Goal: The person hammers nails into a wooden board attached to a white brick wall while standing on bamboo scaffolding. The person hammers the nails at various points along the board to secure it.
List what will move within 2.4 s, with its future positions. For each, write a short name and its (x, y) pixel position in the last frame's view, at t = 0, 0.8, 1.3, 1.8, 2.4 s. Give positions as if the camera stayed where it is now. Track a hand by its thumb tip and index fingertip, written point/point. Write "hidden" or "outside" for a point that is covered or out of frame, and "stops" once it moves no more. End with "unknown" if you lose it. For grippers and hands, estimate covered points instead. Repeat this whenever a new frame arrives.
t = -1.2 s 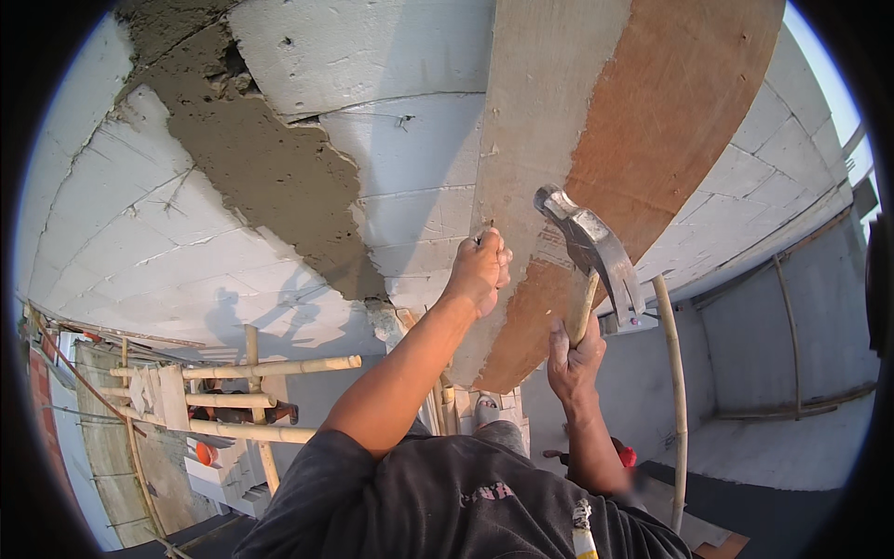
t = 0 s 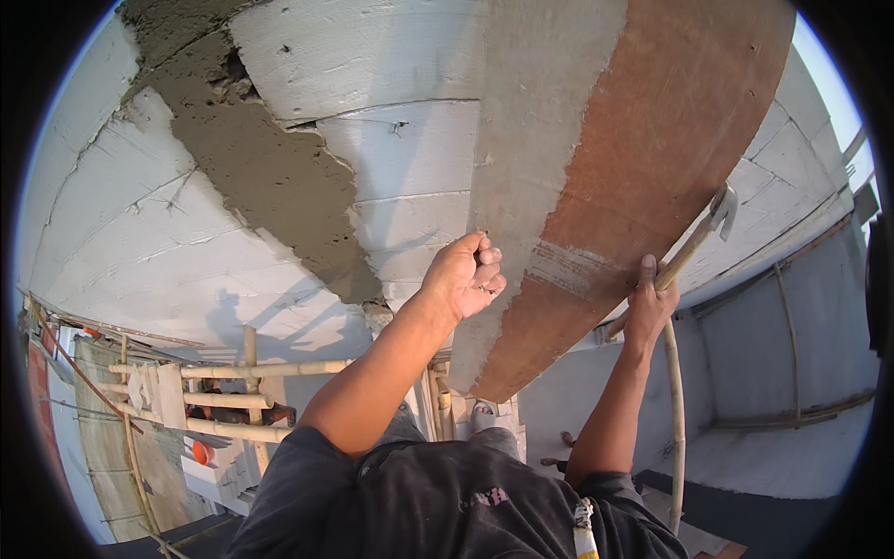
long brown and grey plywood board: (601, 175) (603, 175) (597, 180) (605, 188) (592, 191)
handful of small metal nails: (486, 288) (483, 269) (467, 257) (467, 272) (467, 291)
left hand: (486, 232)/(485, 248) (493, 250)/(497, 275) (483, 250)/(473, 271) (487, 254)/(477, 276) (484, 237)/(480, 263)

